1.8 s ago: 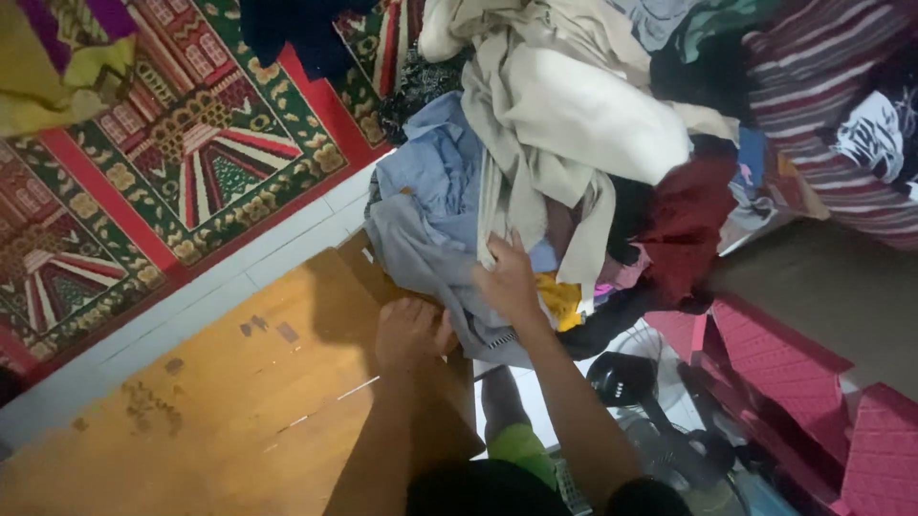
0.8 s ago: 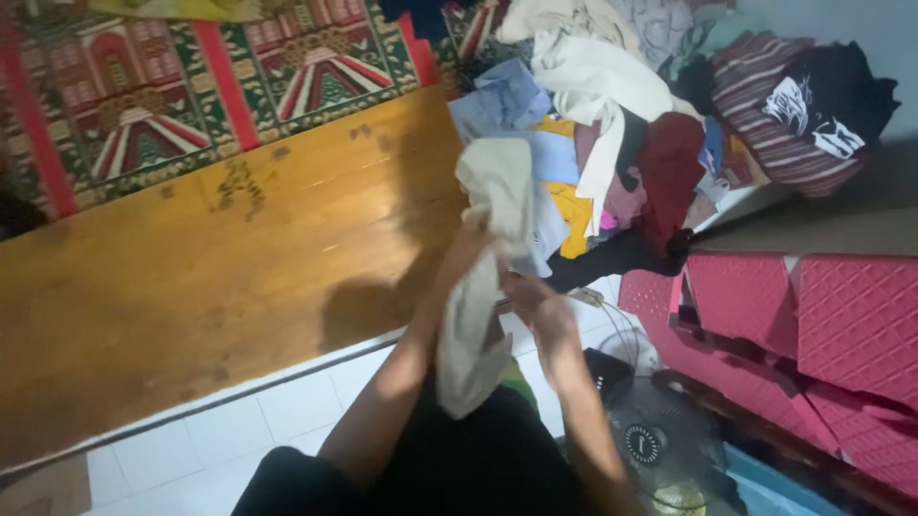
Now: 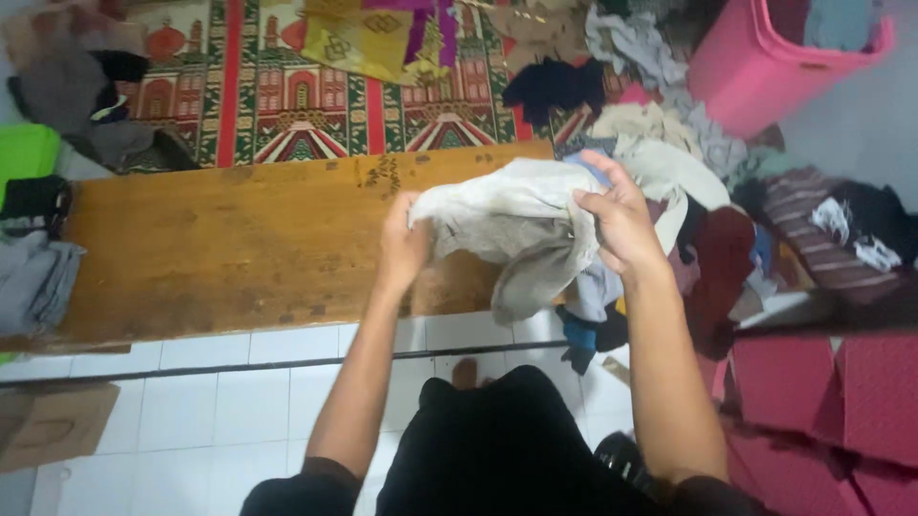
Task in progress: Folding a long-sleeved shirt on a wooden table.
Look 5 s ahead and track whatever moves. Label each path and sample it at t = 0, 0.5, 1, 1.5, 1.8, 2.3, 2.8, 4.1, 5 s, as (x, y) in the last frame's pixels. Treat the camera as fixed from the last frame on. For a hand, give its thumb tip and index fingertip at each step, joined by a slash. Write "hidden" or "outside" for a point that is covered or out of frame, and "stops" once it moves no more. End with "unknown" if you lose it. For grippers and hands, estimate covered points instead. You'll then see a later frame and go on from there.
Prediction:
cream long-sleeved shirt: (514, 222) (440, 246) (371, 301) (262, 206) (196, 184) (212, 164) (382, 175) (335, 224) (337, 207)
left hand: (431, 215)/(432, 204) (436, 174)/(435, 173) (319, 256)/(304, 241) (120, 194)/(111, 183) outside/(4, 131) outside/(3, 103) (230, 233)/(234, 229) (241, 293)/(243, 302) (268, 226)/(266, 223)
right hand: (579, 198)/(581, 157) (451, 269)/(479, 194) (413, 225)/(403, 211) (262, 67)/(294, 85) (319, 83)/(317, 70) (408, 33)/(415, 25) (481, 56)/(482, 52) (376, 286)/(378, 261) (393, 250)/(409, 221)

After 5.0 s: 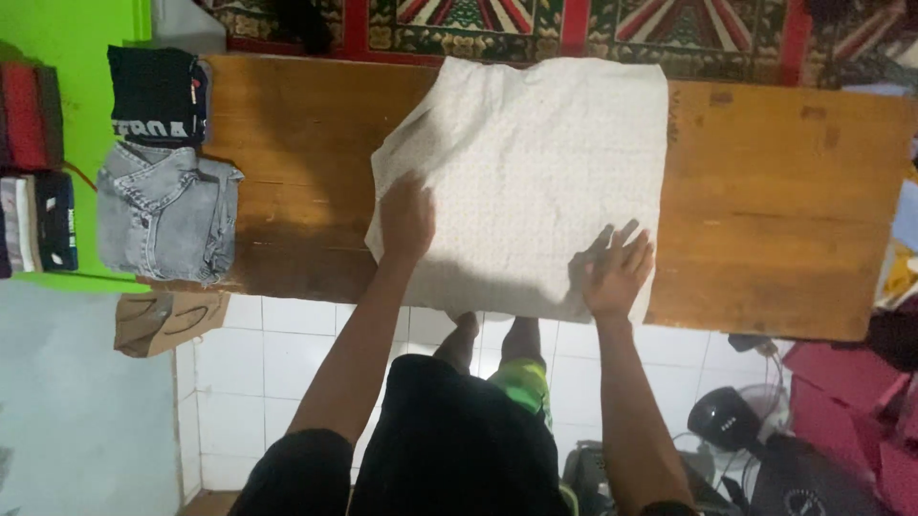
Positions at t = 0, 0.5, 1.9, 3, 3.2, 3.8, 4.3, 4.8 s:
cream long-sleeved shirt: (524, 186) (523, 171) (524, 171) (522, 191) (523, 186) (529, 177) (521, 187) (528, 207)
left hand: (425, 193)/(419, 185) (456, 114)/(417, 67) (450, 218)/(411, 192) (434, 251)/(406, 225) (428, 262)/(402, 233) (395, 285)/(362, 270) (405, 296)/(405, 291) (396, 309)/(381, 300)
right hand: (588, 261)/(620, 231) (586, 223)/(608, 192) (595, 216)/(623, 188) (527, 251)/(542, 218) (539, 262)/(549, 229) (643, 300)/(647, 292) (612, 315)/(614, 302) (655, 325)/(670, 305)

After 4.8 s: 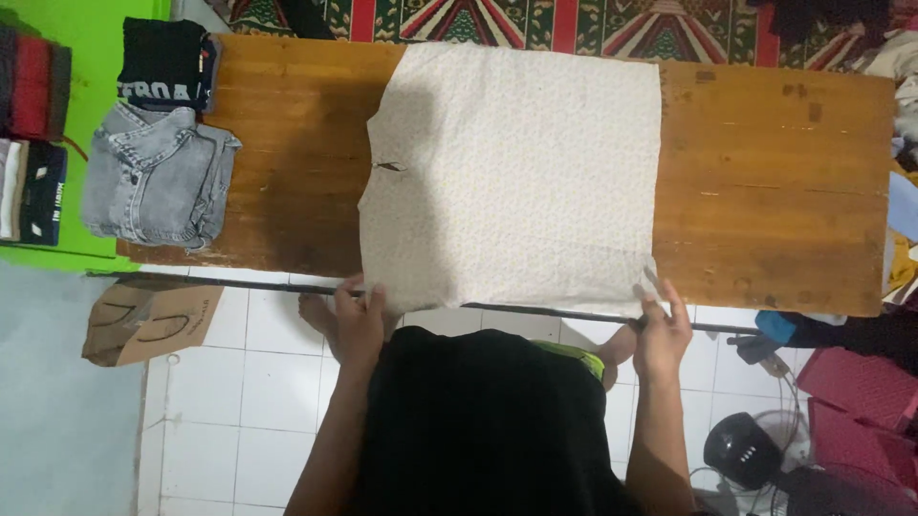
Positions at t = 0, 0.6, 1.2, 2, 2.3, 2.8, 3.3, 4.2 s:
cream long-sleeved shirt: (514, 179) (511, 152) (511, 147) (511, 144) (516, 140) (513, 140) (506, 137) (504, 150)
left hand: (380, 284)/(365, 281) (380, 180)/(352, 161) (410, 140)/(379, 108) (422, 232)/(417, 227) (399, 72)/(408, 69) (374, 197)/(356, 187) (362, 211)/(351, 217) (359, 230)/(355, 227)
right hand: (648, 299)/(660, 280) (670, 193)/(673, 194) (649, 172)/(658, 159) (574, 235)/(588, 205) (575, 236)/(589, 205) (572, 240)/(587, 208) (570, 245)/(588, 214) (604, 253)/(603, 242)

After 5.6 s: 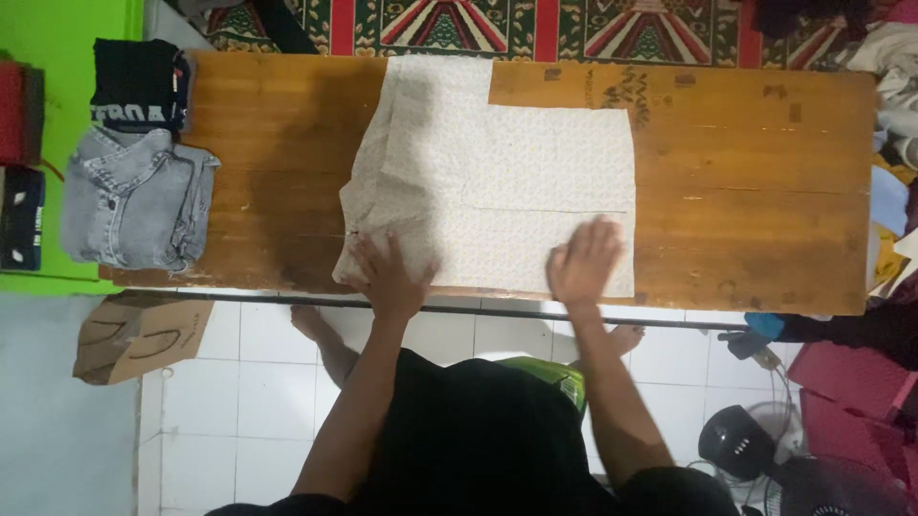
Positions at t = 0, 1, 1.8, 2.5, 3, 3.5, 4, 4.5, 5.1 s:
cream long-sleeved shirt: (488, 193) (480, 196) (481, 183) (466, 172) (462, 171) (471, 182) (488, 201) (493, 195) (496, 190)
left hand: (434, 264)/(389, 232) (430, 268)/(384, 234) (412, 232)/(364, 212) (409, 229)/(369, 207) (408, 232)/(371, 210) (405, 228)/(360, 211) (406, 238)/(364, 215) (396, 253)/(391, 236) (399, 257)/(396, 248)
right hand: (562, 244)/(589, 218) (563, 247)/(589, 215) (533, 185)/(550, 153) (487, 45)/(476, 45) (485, 5)/outside (584, 64)/(575, 25) (680, 209)/(661, 208) (674, 219)/(655, 216) (649, 245)/(647, 221)

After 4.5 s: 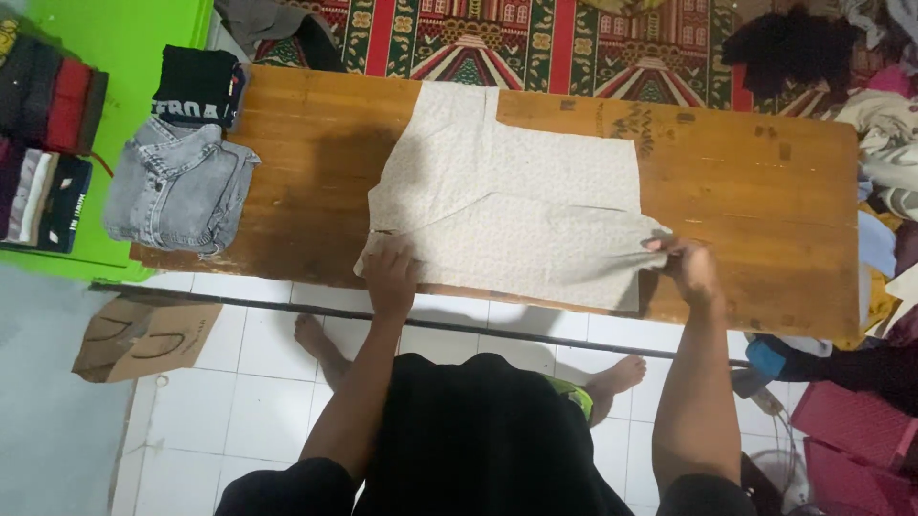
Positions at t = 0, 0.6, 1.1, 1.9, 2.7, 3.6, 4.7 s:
left hand: (412, 261)/(408, 246) (413, 265)/(412, 257) (430, 267)/(408, 239) (442, 263)/(427, 228) (378, 276)/(353, 263) (363, 281)/(343, 270) (466, 224)/(457, 195)
right hand: (671, 242)/(654, 239) (649, 269)/(647, 246) (634, 267)/(658, 246) (611, 266)/(635, 243) (601, 320)/(595, 287) (604, 316)/(600, 310) (578, 208)/(598, 182)

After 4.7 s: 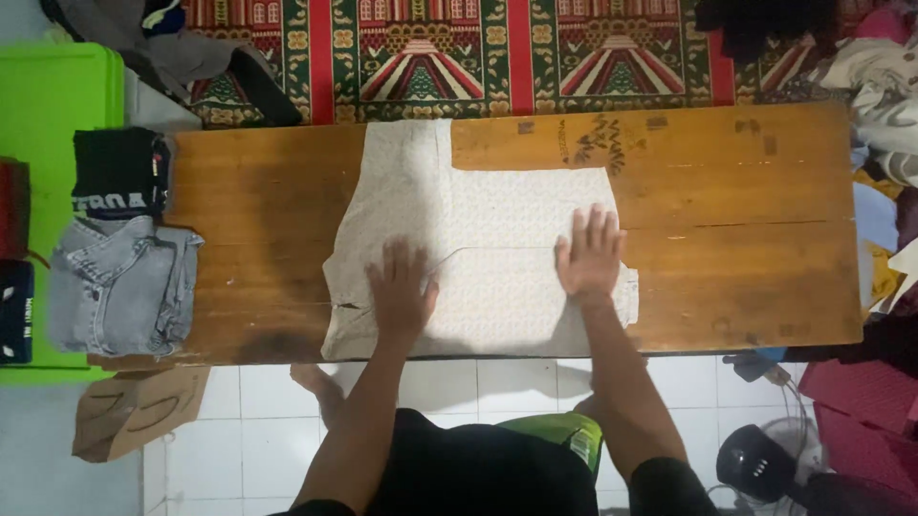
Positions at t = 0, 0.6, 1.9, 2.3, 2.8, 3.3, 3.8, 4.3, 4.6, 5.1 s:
cream long-sleeved shirt: (476, 258) (479, 252) (479, 257) (472, 285) (473, 301) (475, 299) (474, 299) (482, 285) (484, 299) (481, 304)
left hand: (435, 277)/(420, 249) (376, 222)/(352, 192) (355, 177)/(356, 179) (343, 254)/(345, 251) (353, 324)/(349, 318) (363, 339)/(361, 332) (376, 296)/(362, 296) (378, 217)/(375, 212) (382, 307)/(390, 290) (410, 384)/(406, 365)
right hand: (556, 238)/(574, 206) (592, 183)/(605, 156) (609, 181)/(612, 186) (632, 235)/(624, 224) (634, 307)/(623, 297) (605, 334)/(599, 326) (602, 331)/(601, 321) (604, 328)/(605, 318) (611, 328)/(608, 318) (605, 326)/(613, 308)

